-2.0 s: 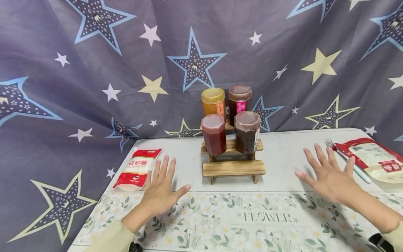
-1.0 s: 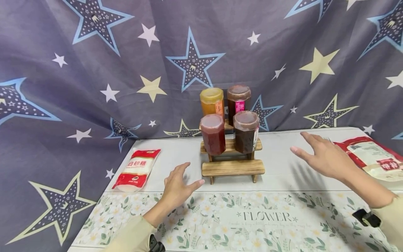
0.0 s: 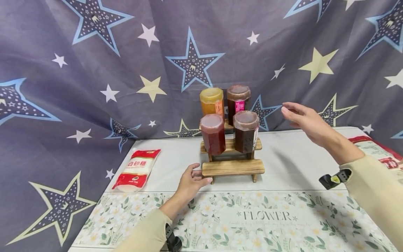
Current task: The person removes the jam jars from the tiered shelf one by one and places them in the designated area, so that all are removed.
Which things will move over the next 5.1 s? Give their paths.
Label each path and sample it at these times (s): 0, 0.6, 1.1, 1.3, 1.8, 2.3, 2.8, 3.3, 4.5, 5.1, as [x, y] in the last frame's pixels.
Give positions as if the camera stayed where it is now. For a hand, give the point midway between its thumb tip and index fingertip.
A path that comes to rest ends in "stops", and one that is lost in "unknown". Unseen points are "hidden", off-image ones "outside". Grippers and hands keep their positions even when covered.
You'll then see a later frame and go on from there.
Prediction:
dark jam jar with pink label: [239, 101] [239, 101] [239, 101] [239, 101] [238, 100] [238, 100] [259, 92] [279, 94] [288, 129] [287, 135]
right hand: [277, 107] [265, 96] [249, 92] [240, 92] [233, 95] [233, 95] [253, 83] [274, 87] [283, 123] [279, 129]

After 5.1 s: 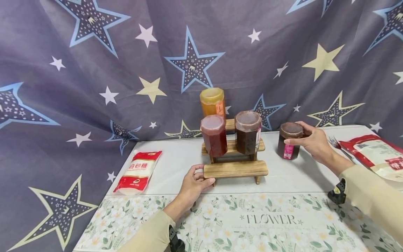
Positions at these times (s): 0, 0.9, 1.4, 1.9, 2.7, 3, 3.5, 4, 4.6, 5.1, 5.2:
right hand: [283, 132] [283, 133] [288, 112] [271, 94] [237, 86] [227, 87] [213, 88] [207, 94] [204, 98] stops

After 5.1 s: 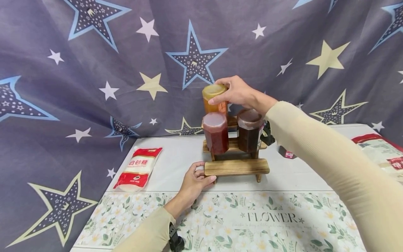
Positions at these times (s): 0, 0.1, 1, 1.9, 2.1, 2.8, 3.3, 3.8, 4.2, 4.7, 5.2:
yellow jam jar: [215, 100] [215, 99] [241, 84] [273, 85] [283, 87] [326, 102] [335, 116] [328, 133] [325, 139] [323, 141] [323, 141]
right hand: [206, 96] [207, 95] [232, 72] [268, 71] [278, 73] [322, 87] [329, 102] [323, 121] [322, 125] [316, 129] [317, 125]

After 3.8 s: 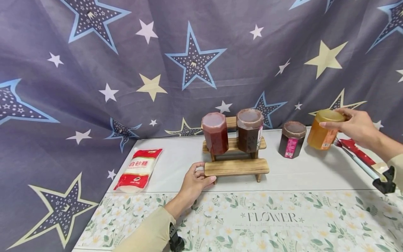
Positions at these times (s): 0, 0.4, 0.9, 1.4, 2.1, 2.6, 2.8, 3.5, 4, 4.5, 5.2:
yellow jam jar: [325, 130] [323, 136] [320, 137] [319, 137] [323, 128] stops
dark brown jam jar with white label: [250, 130] [250, 130] [250, 130] [250, 130] [250, 130] [250, 130] [250, 130] [250, 129] [250, 129] [254, 129] [282, 127]
right hand: [320, 118] [319, 123] [313, 127] [315, 123] [305, 104] [280, 107] [272, 108] [246, 117] [244, 118] [249, 117] [280, 115]

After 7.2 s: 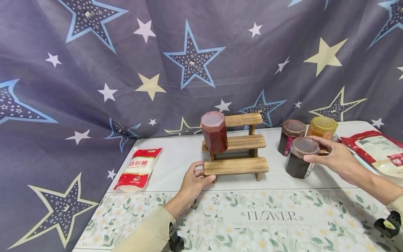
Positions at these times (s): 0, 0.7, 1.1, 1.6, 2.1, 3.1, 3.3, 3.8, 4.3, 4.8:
red jam jar: [214, 132] [214, 132] [214, 132] [214, 132] [214, 133] [215, 134] [217, 133] [242, 128] [276, 119] [323, 116]
right hand: [301, 145] [279, 128] [247, 130] [218, 122] [207, 123] [206, 124] [208, 123] [233, 119] [269, 108] [319, 106]

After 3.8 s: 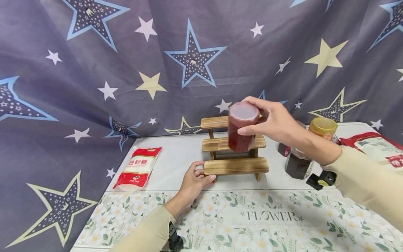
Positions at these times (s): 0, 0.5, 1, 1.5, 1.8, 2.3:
red jam jar: [242, 127] [277, 119] [324, 117] [350, 134] [342, 149] [334, 156]
right hand: [234, 118] [271, 108] [321, 106] [343, 124] [335, 137] [333, 144]

